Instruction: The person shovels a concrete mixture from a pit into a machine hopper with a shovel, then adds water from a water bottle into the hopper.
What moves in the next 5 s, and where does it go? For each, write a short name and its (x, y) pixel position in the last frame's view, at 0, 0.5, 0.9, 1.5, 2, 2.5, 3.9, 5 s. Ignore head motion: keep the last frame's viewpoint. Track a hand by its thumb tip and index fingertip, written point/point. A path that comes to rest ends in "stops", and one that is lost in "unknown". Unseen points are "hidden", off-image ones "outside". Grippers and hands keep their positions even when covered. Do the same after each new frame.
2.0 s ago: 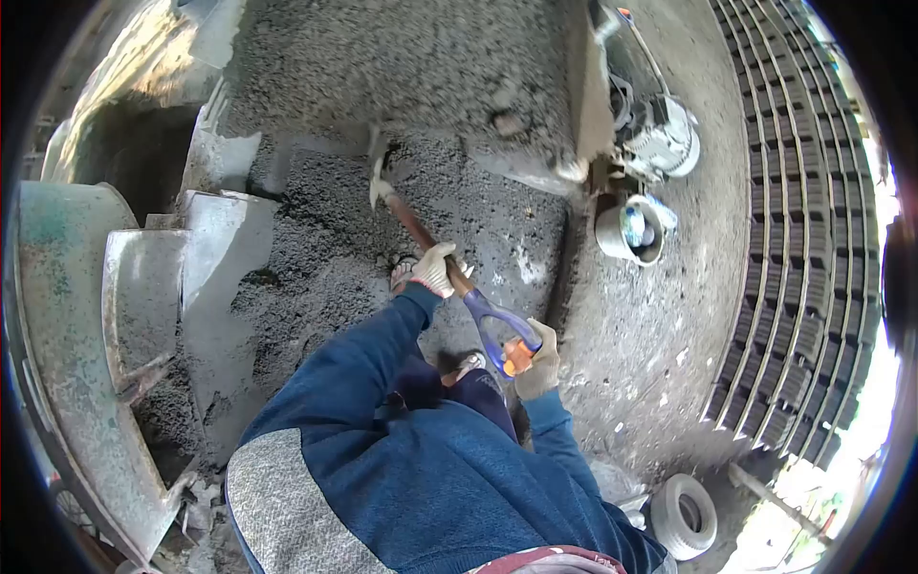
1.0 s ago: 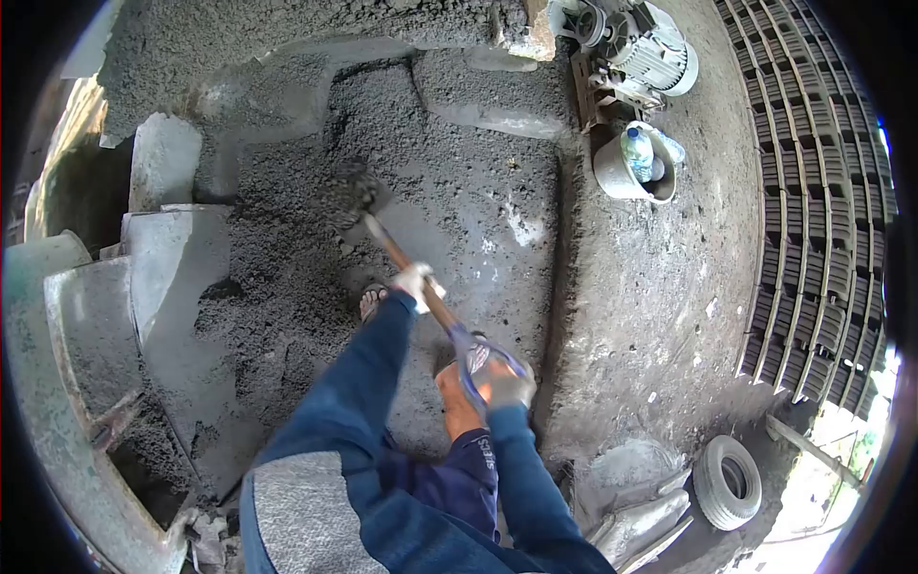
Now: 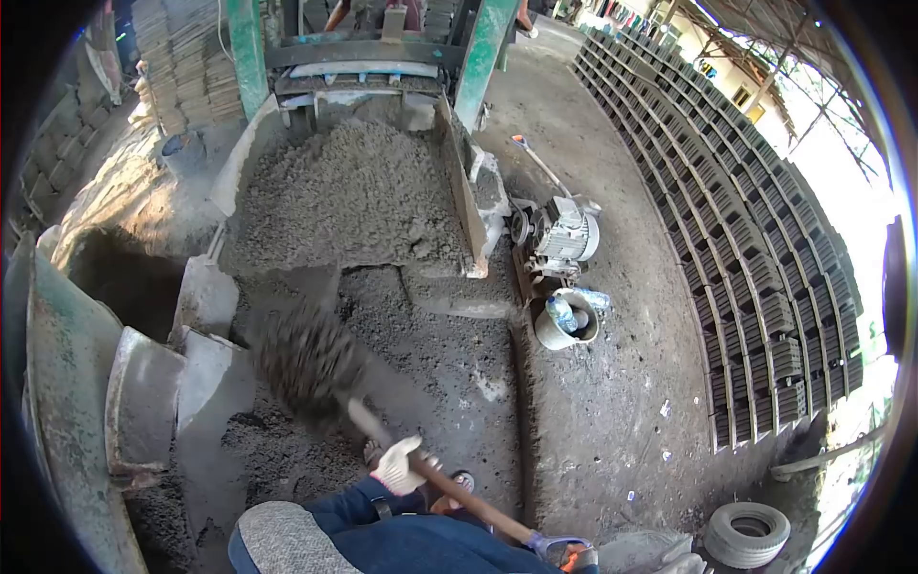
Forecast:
wooden shovel with blue handle: (402, 452) (361, 445) (416, 444) (436, 384) (389, 257) (421, 349) (434, 273) (378, 225)
left hand: (418, 440)/(420, 443) (369, 445)/(372, 449) (427, 453)/(435, 456) (462, 377)/(455, 384) (394, 219)/(394, 223) (437, 330)/(436, 334) (431, 184)/(426, 200) (344, 179)/(367, 196)
right hand: (563, 537)/(561, 544) (533, 535)/(539, 527) (534, 555)/(533, 544) (568, 568)/outside (490, 455)/(504, 444) (521, 525)/(524, 517) (516, 448)/(511, 440) (604, 305)/(649, 307)

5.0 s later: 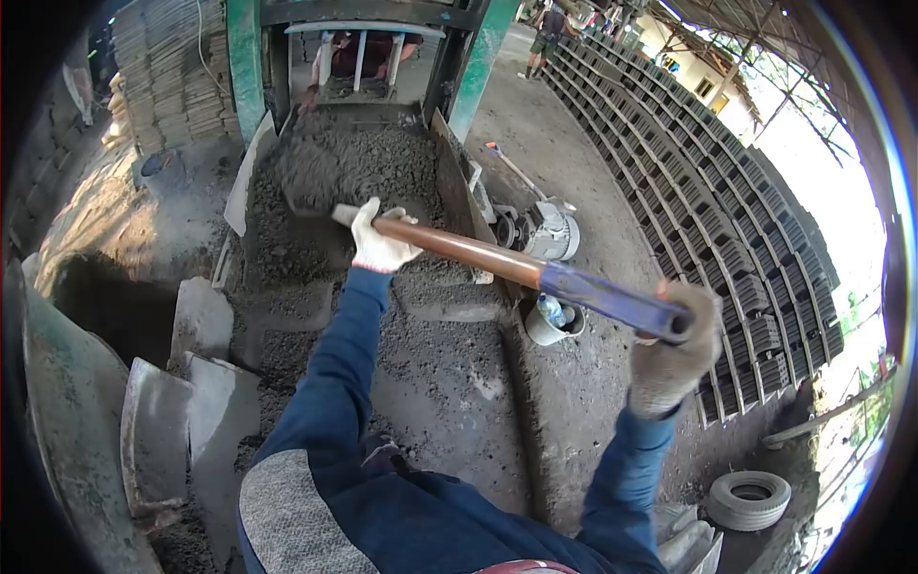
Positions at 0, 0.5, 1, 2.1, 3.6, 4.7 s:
wooden shovel with blue handle: (438, 243) (418, 373) (461, 500) (473, 483) (504, 503) outside
left hand: (372, 198)/(396, 214) (450, 370)/(457, 376) (401, 499)/(411, 505) (491, 460)/(494, 462) (478, 548)/(480, 540) outside
right hand: (643, 294)/(668, 293) (591, 432)/(592, 435) (560, 437)/(558, 427) (535, 491)/(537, 483) (500, 417)/(482, 413) outside

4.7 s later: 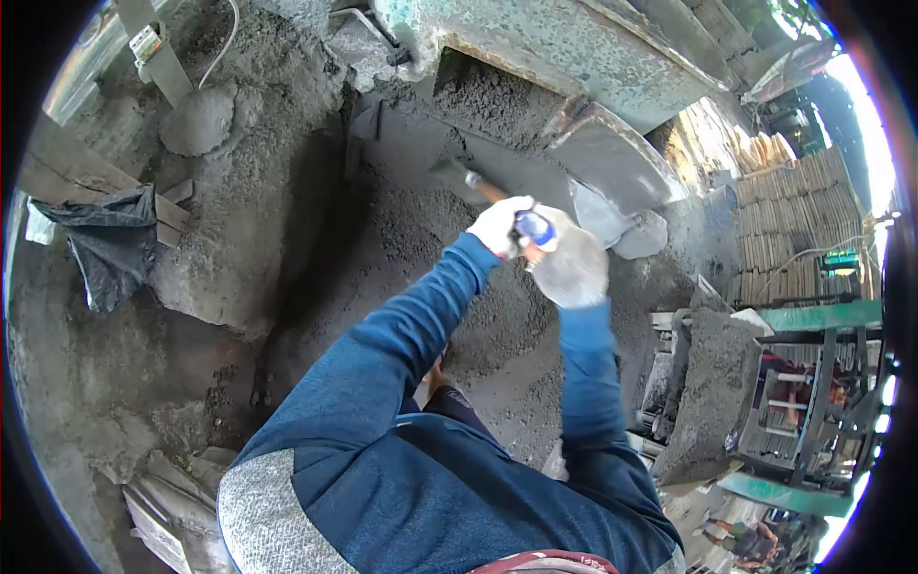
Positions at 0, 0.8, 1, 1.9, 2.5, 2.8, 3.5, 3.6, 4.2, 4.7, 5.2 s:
wooden shovel with blue handle: (499, 201) (426, 293) (351, 297) (351, 299) (484, 325) (536, 324) (371, 302) (377, 301) (476, 325) (706, 348) (670, 401)
left hand: (528, 203)/(531, 210) (437, 303)/(444, 308) (292, 343)/(307, 347) (302, 359)/(302, 367) (337, 331)/(351, 351) (385, 319)/(390, 336) (298, 369)/(292, 365) (300, 351)/(310, 357) (309, 344)/(323, 370) (621, 333)/(633, 319) (483, 379)/(485, 367)
right hand: (529, 244)/(539, 212) (455, 286)/(457, 287) (378, 251)/(376, 261) (351, 289)/(351, 291) (491, 310)/(494, 311) (583, 309)/(578, 314) (359, 306)/(358, 309) (369, 296)/(370, 298) (456, 314)/(463, 318) (721, 337)/(715, 341) (626, 392)/(637, 396)

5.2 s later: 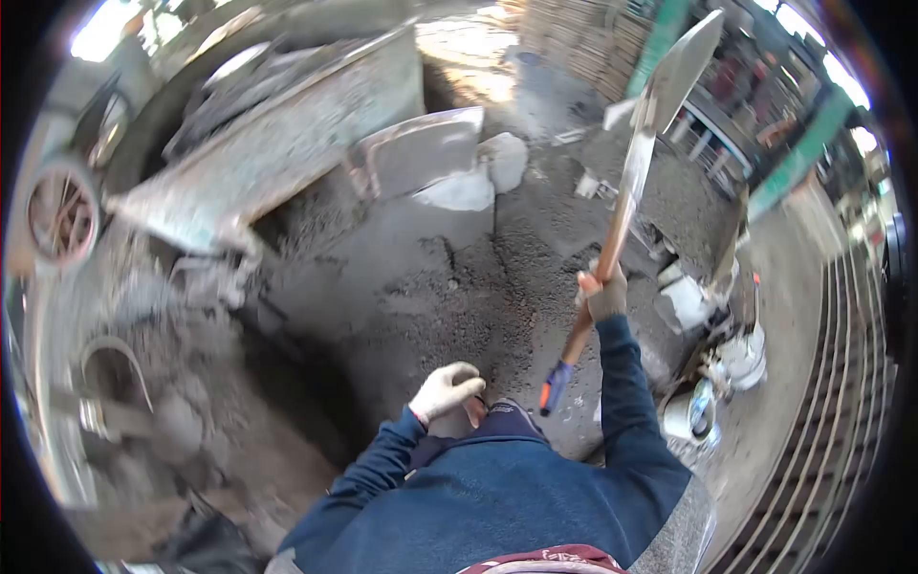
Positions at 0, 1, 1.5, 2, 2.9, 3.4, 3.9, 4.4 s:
wooden shovel with blue handle: (614, 241) (422, 323) (365, 251) (339, 252) (371, 284) (450, 382) (687, 288) (678, 248)
left hand: (480, 383)/(478, 374) (401, 287)/(408, 297) (362, 228)/(359, 233) (348, 233)/(346, 235) (364, 255)/(365, 262) (452, 356)/(451, 360) (696, 263)/(689, 266) (693, 262)/(688, 267)
right hand: (579, 276)/(591, 267) (570, 389)/(564, 386) (468, 280)/(464, 264) (408, 300)/(400, 309) (469, 375)/(467, 378) (546, 495)/(545, 499) (671, 466)/(661, 471) (627, 408)/(635, 404)

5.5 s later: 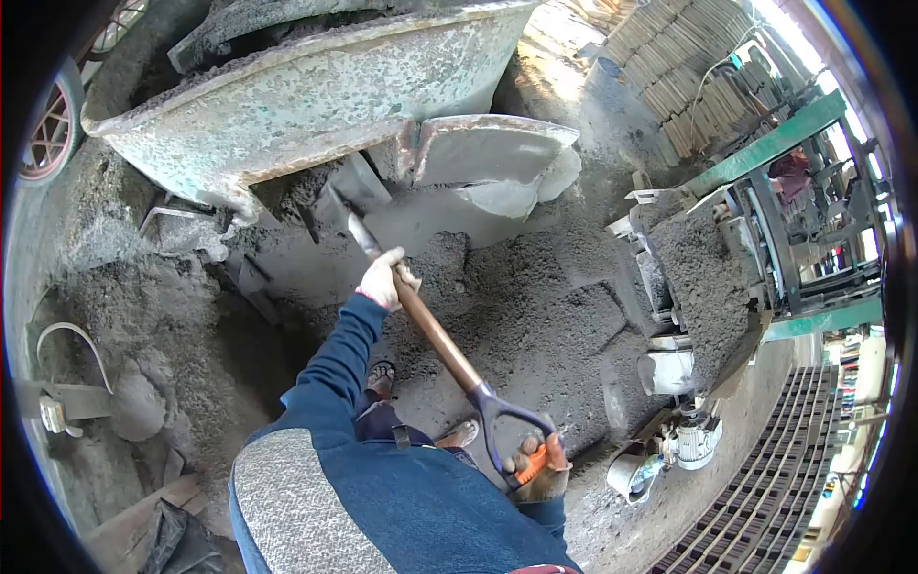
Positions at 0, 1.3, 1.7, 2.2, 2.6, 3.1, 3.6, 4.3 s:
wooden shovel with blue handle: (416, 307) (363, 242) (390, 290) (437, 415) (591, 420) (751, 382) (665, 410) (724, 357)
left hand: (402, 252)/(401, 264) (395, 263)/(401, 273) (381, 242)/(381, 249) (451, 389)/(450, 393) (620, 415)/(614, 414) (760, 344)/(755, 345) (703, 433)/(700, 431) (741, 334)/(735, 333)
right hand: (557, 443)/(546, 428) (424, 336)/(435, 330) (471, 413)/(482, 404) (505, 534)/(502, 539) (539, 554)/(542, 555) (691, 496)/(712, 495) (554, 560)/(551, 554) (657, 471)/(651, 470)

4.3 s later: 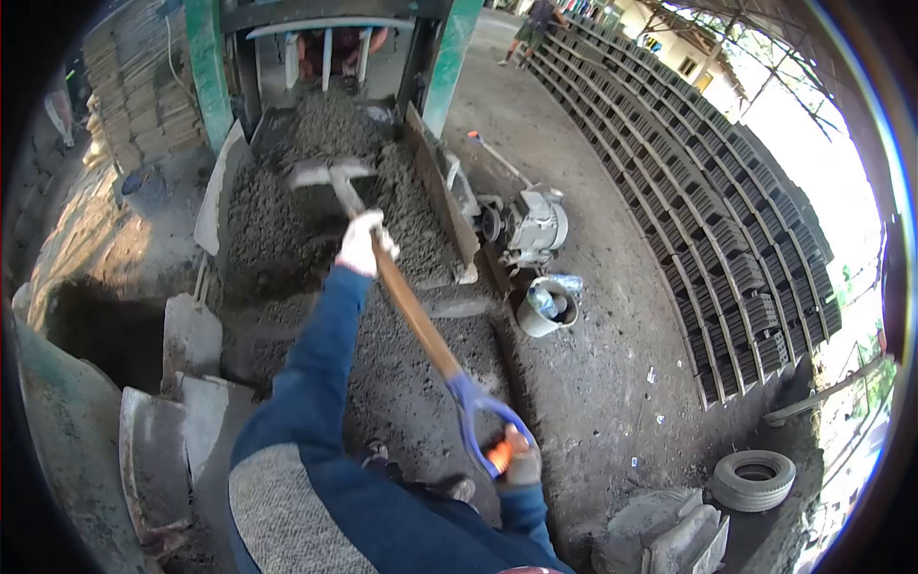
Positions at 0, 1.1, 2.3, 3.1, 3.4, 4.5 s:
wooden shovel with blue handle: (394, 281) (472, 366) (563, 407) (416, 288) (414, 444) (328, 520)
left hand: (381, 219)/(376, 230) (486, 340)/(487, 343) (466, 337)/(545, 345) (420, 269)/(421, 270) (426, 436)/(433, 439) (333, 492)/(335, 490)
right hand: (513, 437)/(508, 442) (566, 517)/(563, 518) unknown

